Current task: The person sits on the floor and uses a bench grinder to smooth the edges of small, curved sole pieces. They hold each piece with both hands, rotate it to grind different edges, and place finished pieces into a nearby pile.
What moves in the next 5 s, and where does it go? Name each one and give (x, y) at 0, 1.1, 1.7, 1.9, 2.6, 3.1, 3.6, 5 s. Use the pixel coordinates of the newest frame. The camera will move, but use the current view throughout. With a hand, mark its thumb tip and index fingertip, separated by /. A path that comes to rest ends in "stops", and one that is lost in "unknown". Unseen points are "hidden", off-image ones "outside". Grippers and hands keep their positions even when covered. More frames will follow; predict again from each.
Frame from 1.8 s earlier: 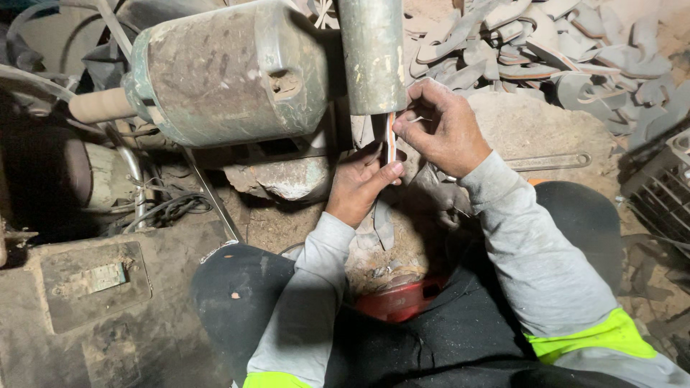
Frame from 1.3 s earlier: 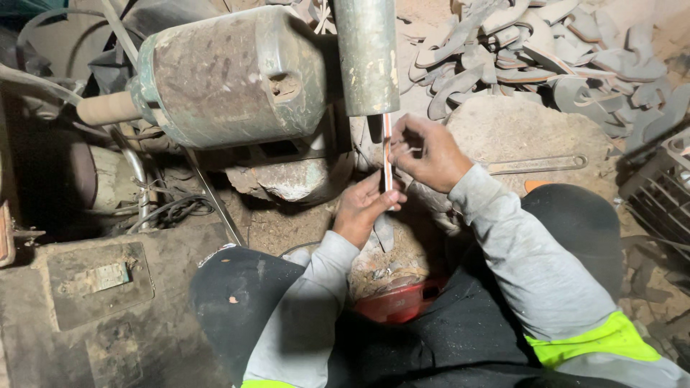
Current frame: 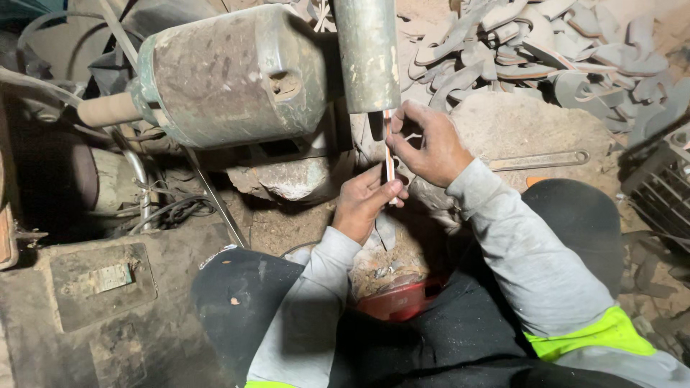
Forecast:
curved gray sole piece with orange-striped edge: (389, 149) (398, 126) (393, 135) (392, 135) (367, 194) (385, 196) (394, 188) (190, 248)
left hand: (397, 184)/(403, 173) (402, 173)/(397, 139) (399, 172)/(399, 141) (398, 170)/(403, 145) (345, 230)/(327, 200) (362, 228)/(348, 188) (395, 233)/(391, 192) (231, 275)/(173, 263)
right hand: (391, 138)/(400, 132) (398, 127)/(406, 106) (395, 125)/(403, 103) (394, 125)/(404, 105) (389, 223)/(379, 200) (398, 221)/(390, 212) (396, 191)/(404, 176) (401, 205)/(402, 191)

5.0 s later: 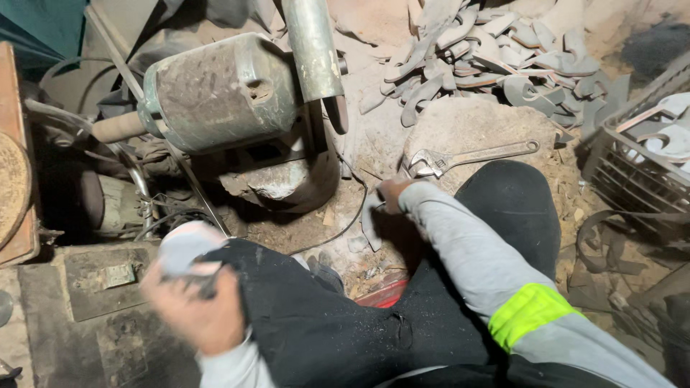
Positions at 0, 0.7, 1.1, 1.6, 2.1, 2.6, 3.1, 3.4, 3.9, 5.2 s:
curved gray sole piece: (370, 219) (370, 207) (369, 213) (367, 187) (374, 153) (369, 135) (364, 119) (367, 135) (371, 148) (365, 123)
left hand: (225, 272)/(173, 261) (204, 341)/(185, 337) (236, 261)/(221, 246) (357, 210)/(345, 190) (380, 190)/(383, 190) (385, 173)/(394, 177) (381, 156)/(392, 160) (388, 172)/(397, 176) (383, 192)/(375, 190) (381, 157)/(391, 149)
right hand: (382, 209)/(383, 197) (362, 228)/(363, 220) (368, 233)/(373, 221) (360, 181)/(374, 186) (375, 143)/(373, 132) (363, 127)/(366, 125) (358, 109)/(364, 105) (363, 128)/(367, 120) (365, 154)/(377, 125) (360, 115)/(375, 116)

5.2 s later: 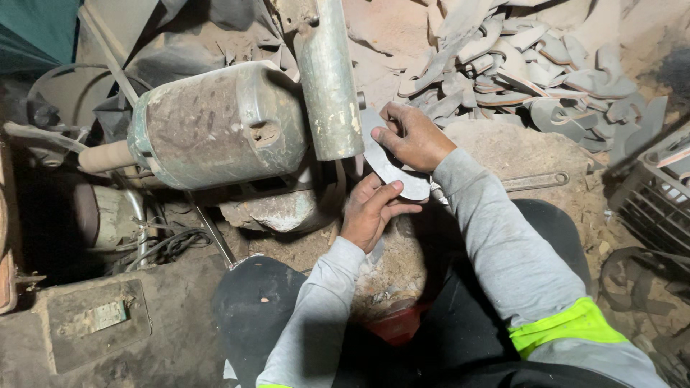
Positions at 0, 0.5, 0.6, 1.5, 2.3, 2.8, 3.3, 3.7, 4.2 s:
curved gray sole piece: (385, 162) (386, 186) (389, 178) (387, 166) (399, 171) (383, 164) (389, 162) (383, 159) (387, 148)
left hand: (396, 183)/(406, 173) (400, 220)/(392, 207) (400, 217)/(387, 210) (385, 197)/(397, 202) (413, 207)/(419, 211) (382, 191)/(394, 197) (438, 203)/(444, 207) (449, 195)/(447, 212) (436, 193)/(443, 196)
right hand: (374, 135)/(390, 136) (378, 178)/(390, 150) (385, 170)/(391, 151) (381, 141)/(375, 137) (386, 152)/(385, 146) (373, 136)/(380, 135) (386, 151)/(387, 146) (385, 151)/(387, 145) (386, 138)/(391, 134)

